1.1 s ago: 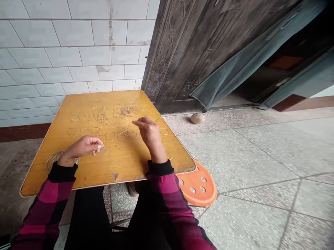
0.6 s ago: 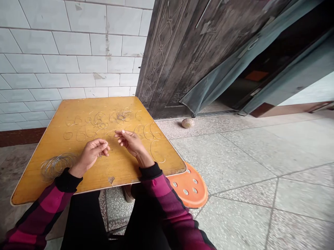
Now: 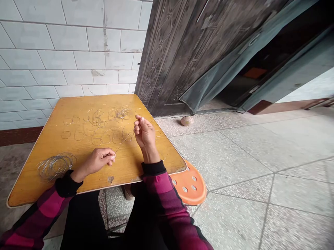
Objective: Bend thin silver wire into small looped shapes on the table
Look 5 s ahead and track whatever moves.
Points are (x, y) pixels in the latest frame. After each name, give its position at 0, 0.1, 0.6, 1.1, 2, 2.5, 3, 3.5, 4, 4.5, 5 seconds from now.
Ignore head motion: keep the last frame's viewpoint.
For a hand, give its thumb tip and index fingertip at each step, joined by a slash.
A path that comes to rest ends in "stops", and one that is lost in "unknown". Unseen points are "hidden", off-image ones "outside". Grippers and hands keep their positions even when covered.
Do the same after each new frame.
thin silver wire piece: (123, 140) (123, 142) (110, 137) (97, 137) (99, 130) (97, 131) (96, 130) (98, 131) (106, 138) (136, 154) (140, 157)
left hand: (113, 157)/(113, 160) (114, 159)/(114, 161) (110, 148)/(108, 149) (98, 138)/(97, 140) (97, 136)/(99, 138) (96, 138)/(99, 144) (97, 141)/(100, 143) (96, 139)/(99, 141) (102, 143)/(103, 140) (108, 151)/(109, 148) (62, 157)/(65, 152)
right hand: (139, 117)/(136, 117) (142, 116)/(139, 116) (129, 121)/(127, 118) (102, 151)/(100, 145) (105, 137)/(100, 136) (104, 138)/(98, 137) (106, 138)/(101, 137) (105, 136)/(102, 136) (111, 142)/(110, 141) (146, 155)/(143, 153) (145, 159)/(142, 156)

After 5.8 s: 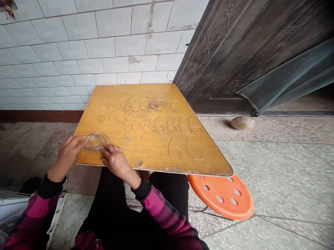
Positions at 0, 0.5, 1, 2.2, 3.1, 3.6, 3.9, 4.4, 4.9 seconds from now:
thin silver wire piece: hidden hidden (88, 134) (116, 133) (132, 146) (133, 148) (138, 137) (142, 125) (134, 129)
left hand: (80, 146)/(87, 145) (89, 140)/(93, 136) (88, 140)/(88, 134) (107, 138)/(110, 137) (126, 143)/(127, 141) (125, 123)/(122, 123) (112, 109)/(109, 110) (137, 126)/(135, 128) (136, 135)/(134, 138)
right hand: (103, 160)/(101, 152) (94, 143)/(91, 145) (91, 142)/(89, 143) (135, 138)/(135, 138) (140, 152)/(135, 151) (146, 160)/(144, 164) (151, 158)/(147, 159) (154, 135)/(150, 132) (136, 123)/(135, 123)

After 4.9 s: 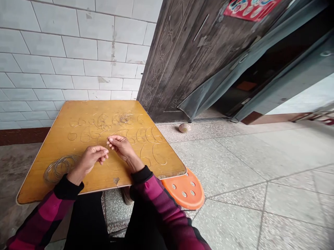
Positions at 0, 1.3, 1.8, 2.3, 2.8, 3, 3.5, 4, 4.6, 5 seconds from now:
thin silver wire piece: (107, 146) (91, 135) (89, 133) (93, 132) (95, 133) (96, 134) (98, 137) stops
left hand: (109, 151)/(108, 155) (97, 142)/(96, 143) (94, 140)/(93, 141) (97, 140)/(98, 141) (97, 141)/(99, 141) (98, 142)/(101, 143) (100, 144)/(102, 145) (101, 144)/(102, 145) (101, 145)/(102, 147) (101, 146)/(103, 149)
right hand: (108, 139)/(107, 139) (105, 150)/(104, 142) (107, 145)/(106, 144) (106, 143)/(102, 136) (109, 143)/(102, 137) (110, 144)/(102, 138) (107, 143)/(102, 140) stops

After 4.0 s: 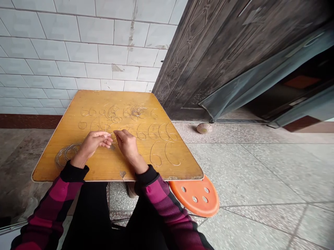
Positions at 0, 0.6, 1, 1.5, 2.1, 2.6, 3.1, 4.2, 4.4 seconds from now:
thin silver wire piece: (107, 128) (107, 129) (108, 129) (108, 130) (107, 129) (121, 145) (137, 152) (142, 153) (142, 153)
left hand: (110, 135)/(112, 137) (110, 136)/(111, 138) (110, 137)/(112, 140) (105, 133)/(107, 136) (108, 135)/(109, 138) (117, 145)/(116, 151) (117, 146)/(116, 150) (61, 168)/(65, 161) (61, 164)/(67, 160)
right hand: (116, 134)/(112, 133) (117, 134)/(113, 133) (117, 134)/(113, 133) (116, 134)/(114, 132) (117, 133)/(117, 131) (134, 150)/(134, 147) (146, 157)/(144, 154) (90, 165)/(86, 160) (87, 163)/(84, 158)

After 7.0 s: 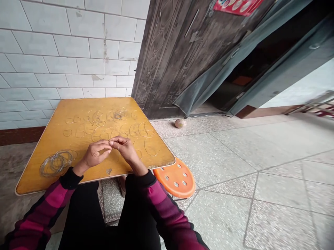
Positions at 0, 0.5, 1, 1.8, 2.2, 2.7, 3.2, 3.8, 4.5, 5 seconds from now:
thin silver wire piece: (117, 149) (107, 139) (113, 142) (120, 145) (114, 139) (108, 140) (103, 141) (104, 137) (102, 134) (102, 134)
left hand: (109, 150)/(112, 151) (104, 142)/(104, 142) (104, 143)/(105, 145) (107, 147)/(105, 153) (104, 142)/(105, 145) (108, 146)/(106, 150) (103, 141)/(102, 142) (102, 139)/(101, 139) (100, 138)/(102, 139) (101, 140)/(103, 141)
right hand: (110, 142)/(110, 143) (104, 135)/(103, 134) (105, 136)/(106, 137) (130, 120)/(132, 122) (110, 138)/(109, 135) (109, 137)/(110, 137) (117, 142)/(115, 141) (112, 138)/(110, 133) (111, 141)/(101, 135) (111, 139)/(105, 137)

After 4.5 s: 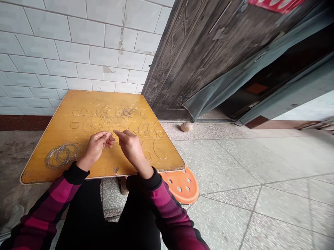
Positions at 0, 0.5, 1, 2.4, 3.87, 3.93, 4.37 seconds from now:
thin silver wire piece: (113, 131) (113, 131) (113, 130) (120, 149) (118, 152) stops
left hand: (111, 134)/(112, 136) (112, 136)/(113, 138) (110, 134)/(111, 137) (118, 145)/(117, 146) unknown
right hand: (121, 138)/(111, 132) (122, 136)/(115, 134) (119, 134)/(116, 131) (128, 152)/(124, 149) (129, 156)/(127, 154) stops

